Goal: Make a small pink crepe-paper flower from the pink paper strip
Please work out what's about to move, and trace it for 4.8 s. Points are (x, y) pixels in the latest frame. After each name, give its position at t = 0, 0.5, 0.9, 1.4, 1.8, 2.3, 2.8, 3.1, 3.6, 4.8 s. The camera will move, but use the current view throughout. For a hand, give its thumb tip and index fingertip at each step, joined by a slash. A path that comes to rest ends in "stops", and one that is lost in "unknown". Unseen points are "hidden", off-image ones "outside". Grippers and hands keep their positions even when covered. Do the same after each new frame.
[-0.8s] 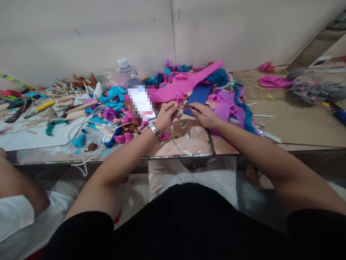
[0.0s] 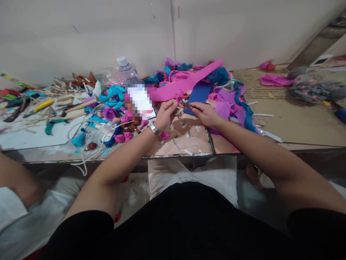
small pink crepe-paper flower: (180, 97) (179, 96) (179, 96) (179, 96) (179, 96) (178, 96) (186, 101) (185, 100) (187, 105) (192, 110)
small metal snips: (187, 105) (187, 106) (187, 106) (186, 104) (186, 104) (191, 103) (202, 106) (202, 106) (203, 107) (200, 111)
left hand: (179, 100)/(179, 107) (180, 100)/(179, 107) (179, 100)/(179, 108) (179, 99)/(178, 106) (179, 99)/(179, 107) (180, 98)/(179, 107) (185, 106)/(184, 114) (184, 106)/(183, 111) (184, 109)/(182, 116) (188, 114)/(182, 120)
right hand: (190, 110)/(184, 107) (190, 110)/(184, 108) (190, 110)/(185, 109) (189, 111)/(184, 108) (189, 111)/(184, 108) (190, 109)/(189, 105) (190, 112)/(188, 106) (190, 110)/(190, 111) (190, 112)/(190, 98) (186, 116)/(192, 113)

